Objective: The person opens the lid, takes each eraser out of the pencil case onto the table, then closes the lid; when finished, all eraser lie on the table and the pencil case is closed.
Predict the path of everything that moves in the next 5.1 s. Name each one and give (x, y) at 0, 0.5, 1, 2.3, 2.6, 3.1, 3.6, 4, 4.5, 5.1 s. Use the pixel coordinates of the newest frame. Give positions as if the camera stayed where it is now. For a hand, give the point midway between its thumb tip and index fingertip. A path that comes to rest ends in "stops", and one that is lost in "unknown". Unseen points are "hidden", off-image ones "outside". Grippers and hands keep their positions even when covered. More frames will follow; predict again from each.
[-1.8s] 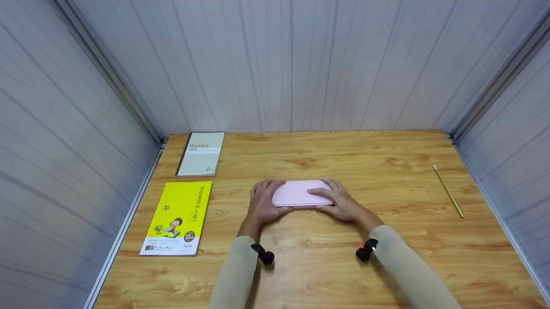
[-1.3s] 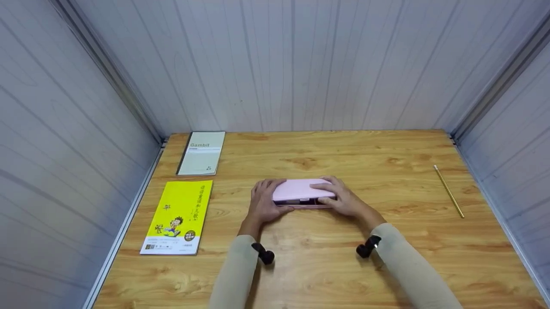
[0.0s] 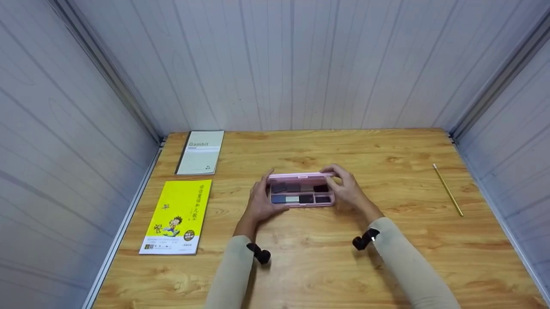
right hand: (320, 173) (321, 160) (320, 158) (324, 174) (321, 181) (319, 185) (316, 186) (311, 186) (315, 187) (321, 184)

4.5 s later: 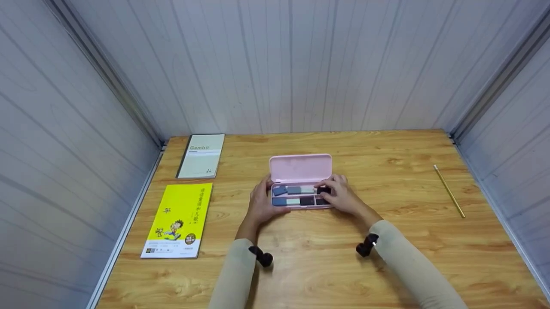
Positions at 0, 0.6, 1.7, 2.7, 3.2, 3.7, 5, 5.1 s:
black eraser: (324, 190) (324, 187) (347, 177) (366, 179) stops
right hand: (315, 189) (321, 186) (346, 176) (366, 176) (353, 179) (327, 181) (300, 192) (299, 193)

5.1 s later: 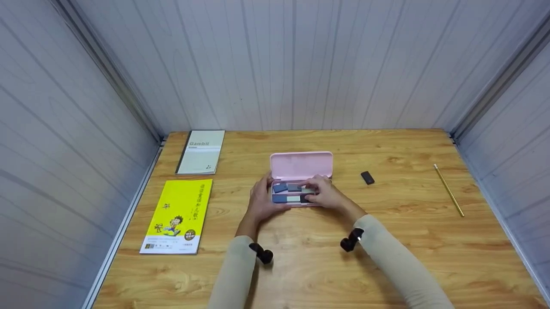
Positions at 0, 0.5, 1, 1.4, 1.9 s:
pale gray-green eraser: (307, 188) (308, 188) (313, 182) (316, 179) (339, 173)
right hand: (299, 190) (303, 192) (310, 181) (314, 178) (337, 171)

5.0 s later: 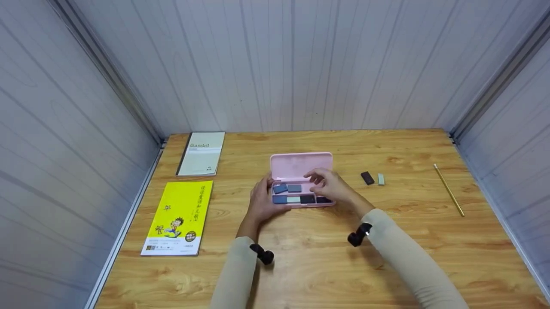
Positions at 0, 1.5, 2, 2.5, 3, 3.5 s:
gray eraser: (295, 188) (294, 189) (297, 188) (299, 182) (307, 178) (328, 177)
right hand: (305, 181) (287, 191) (292, 190) (296, 181) (304, 177) (326, 176)

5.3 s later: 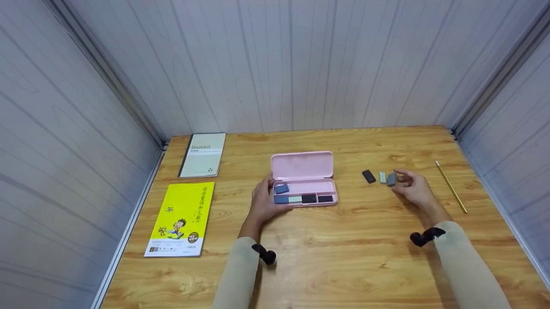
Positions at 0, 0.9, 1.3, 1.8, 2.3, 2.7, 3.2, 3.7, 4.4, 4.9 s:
right hand: (390, 177) (377, 177) (352, 180) (319, 182) (291, 184) (283, 187) (281, 188) (277, 190) (278, 192) (284, 187)

